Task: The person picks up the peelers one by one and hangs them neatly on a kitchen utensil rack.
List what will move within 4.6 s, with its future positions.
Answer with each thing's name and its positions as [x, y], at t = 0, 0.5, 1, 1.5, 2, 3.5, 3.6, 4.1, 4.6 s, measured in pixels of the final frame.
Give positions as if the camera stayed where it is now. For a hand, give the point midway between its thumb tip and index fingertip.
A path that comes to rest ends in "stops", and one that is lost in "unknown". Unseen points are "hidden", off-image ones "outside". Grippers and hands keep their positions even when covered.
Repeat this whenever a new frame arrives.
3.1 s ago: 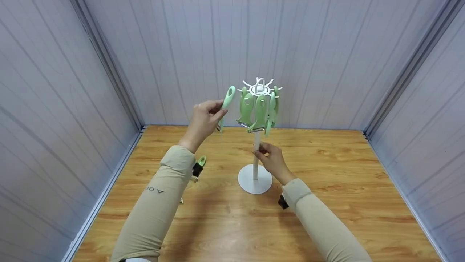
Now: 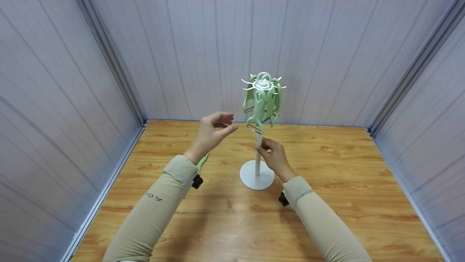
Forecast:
left hand: [233, 121] [216, 133] [209, 147] [204, 153] [204, 158] [199, 168] [199, 170] [198, 167] [204, 160]

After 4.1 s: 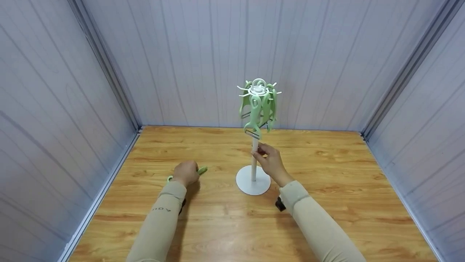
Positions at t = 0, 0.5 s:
left hand: [194, 173] [200, 166]

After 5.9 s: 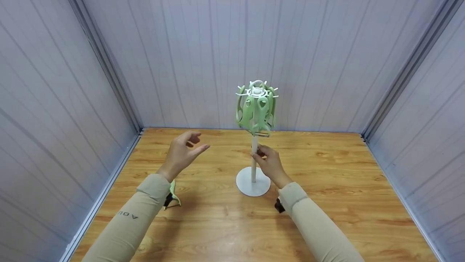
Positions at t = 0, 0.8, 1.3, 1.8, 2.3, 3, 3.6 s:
left hand: [204, 139] [184, 161] [173, 173] [168, 180] [171, 188] [176, 192] [175, 193]

